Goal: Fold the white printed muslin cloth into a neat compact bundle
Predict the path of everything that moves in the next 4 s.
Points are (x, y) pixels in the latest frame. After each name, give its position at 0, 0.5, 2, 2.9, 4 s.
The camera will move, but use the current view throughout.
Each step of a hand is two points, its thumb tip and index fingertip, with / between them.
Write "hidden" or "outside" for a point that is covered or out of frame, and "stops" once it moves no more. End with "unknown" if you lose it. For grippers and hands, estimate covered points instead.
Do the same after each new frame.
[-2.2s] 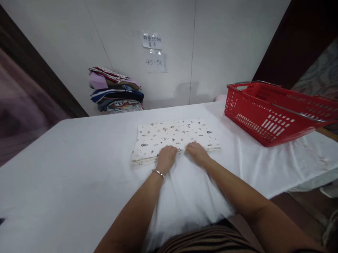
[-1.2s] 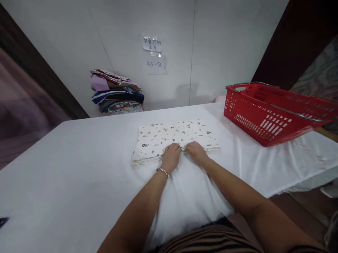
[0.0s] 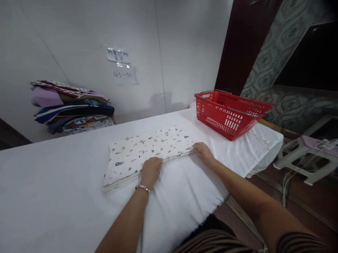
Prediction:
right hand: (193, 149)/(190, 148) (197, 148)/(194, 147) (195, 150)/(193, 151) (196, 146)/(193, 145) (194, 143)/(198, 148)

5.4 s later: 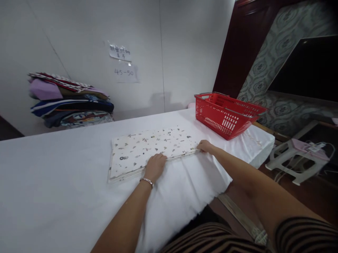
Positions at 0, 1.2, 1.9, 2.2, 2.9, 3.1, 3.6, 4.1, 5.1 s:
right hand: (197, 148)/(198, 147) (191, 151)/(190, 154) (190, 152)/(189, 154) (192, 152)/(190, 154) (185, 154)/(183, 155) (185, 154)/(184, 156) (184, 155)/(183, 157) (183, 155)/(182, 157) (198, 145)/(203, 151)

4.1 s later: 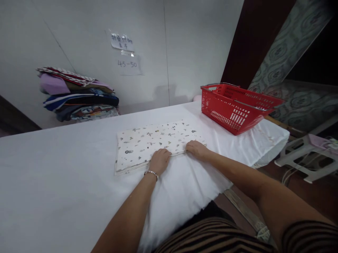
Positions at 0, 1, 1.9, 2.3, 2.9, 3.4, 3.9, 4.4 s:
white printed muslin cloth: (157, 143) (155, 142) (157, 143) (158, 143) (158, 144) (164, 142) (167, 143) (168, 144)
left hand: (169, 157)/(172, 156) (168, 156)/(170, 155) (168, 157)/(171, 155) (169, 157)/(172, 155) (170, 157)/(173, 156) (170, 159)/(173, 158) (159, 164)/(160, 161) (111, 183)/(114, 181)
right hand: (187, 150)/(186, 152) (203, 140)/(207, 147) unknown

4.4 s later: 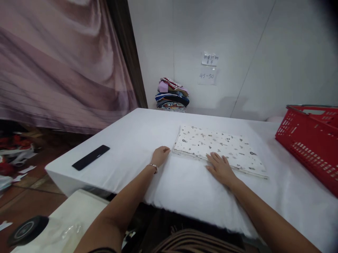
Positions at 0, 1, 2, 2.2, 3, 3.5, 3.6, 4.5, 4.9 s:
right hand: (207, 166)/(207, 156) (181, 147)/(180, 150) (179, 149)/(179, 152) (179, 149)/(178, 151) (176, 153)/(177, 152) (177, 147)/(177, 150) stops

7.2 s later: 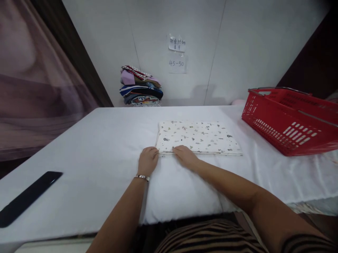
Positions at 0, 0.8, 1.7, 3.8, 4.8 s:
left hand: (157, 153)/(160, 152) (160, 157)/(166, 154) (163, 153)/(162, 152) (165, 162)/(169, 160) (160, 125)/(160, 130)
right hand: (176, 155)/(171, 152) (216, 155)/(209, 151) (238, 148)/(242, 154) (240, 150)/(240, 146) (167, 155)/(163, 147)

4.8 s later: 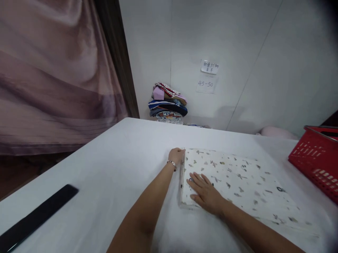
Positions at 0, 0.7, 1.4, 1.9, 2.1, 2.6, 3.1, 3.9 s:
white printed muslin cloth: (235, 186) (234, 185) (235, 185) (235, 184) (236, 184) (235, 184) (235, 186) (219, 189)
left hand: (185, 150)/(184, 155) (188, 150)/(185, 153) (191, 157)/(183, 161) (189, 164)/(182, 167) (190, 167)/(183, 171) (187, 171)/(182, 176) (187, 164)/(184, 166) (188, 165)/(185, 167)

